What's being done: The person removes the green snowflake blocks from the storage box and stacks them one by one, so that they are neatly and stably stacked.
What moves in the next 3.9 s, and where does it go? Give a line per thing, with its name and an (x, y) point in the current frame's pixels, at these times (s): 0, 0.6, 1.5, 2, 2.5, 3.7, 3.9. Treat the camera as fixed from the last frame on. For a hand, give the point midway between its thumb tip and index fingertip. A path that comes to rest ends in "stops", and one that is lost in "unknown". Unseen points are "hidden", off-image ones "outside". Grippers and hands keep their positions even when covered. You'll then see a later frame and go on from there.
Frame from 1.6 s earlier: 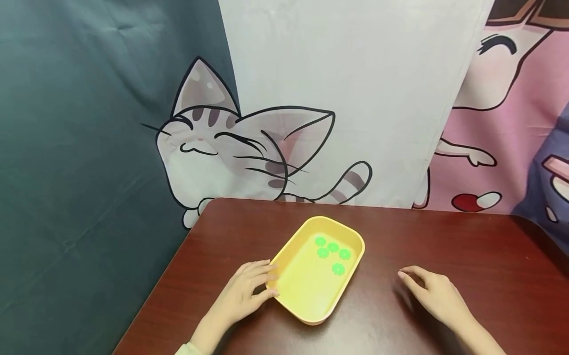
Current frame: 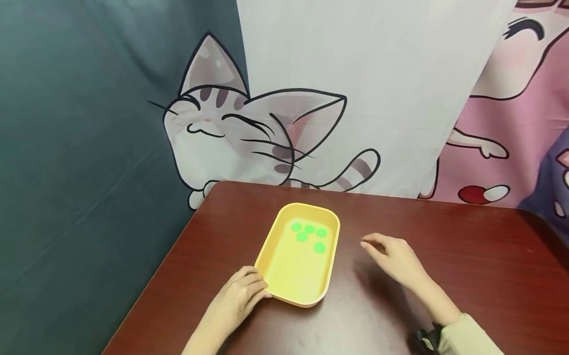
green snowflake block: (319, 248) (319, 248) (302, 246) (302, 244) (302, 245) (313, 242) (334, 247)
right hand: (360, 244) (307, 242) (306, 248) (307, 249) (306, 249) (313, 247) (332, 252)

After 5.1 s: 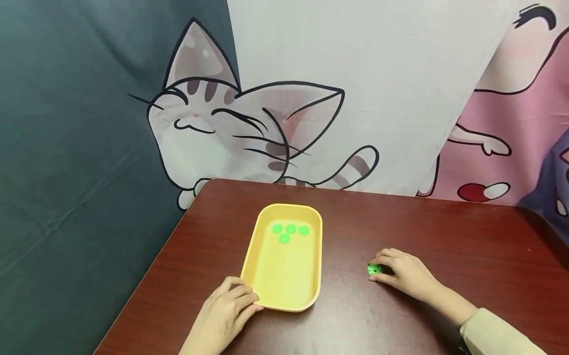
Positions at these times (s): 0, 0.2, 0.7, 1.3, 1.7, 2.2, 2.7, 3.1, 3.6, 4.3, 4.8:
right hand: (372, 275) (371, 275) (369, 278) (348, 245) (312, 233) (285, 229) (281, 238) (282, 244) stops

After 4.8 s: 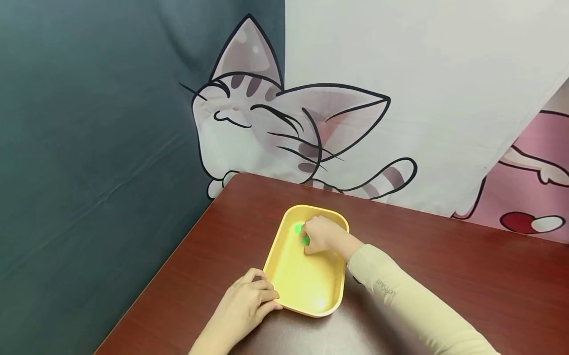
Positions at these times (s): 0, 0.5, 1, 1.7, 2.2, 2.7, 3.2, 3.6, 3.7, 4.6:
green snowflake block: (306, 241) (307, 235) (352, 227) (407, 259) (403, 286) stops
right hand: (307, 246) (306, 239) (348, 229) (404, 263) (401, 286) (403, 291) stops

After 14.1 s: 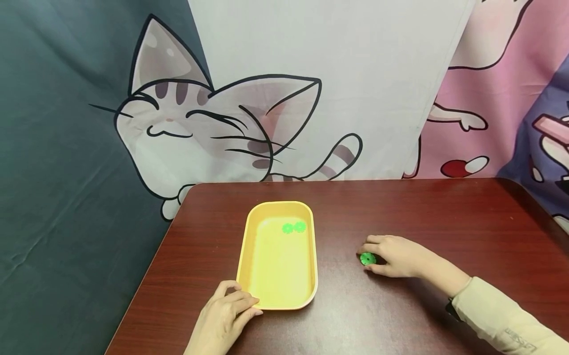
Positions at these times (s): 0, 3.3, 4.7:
green snowflake block: (288, 229) hidden (291, 217)

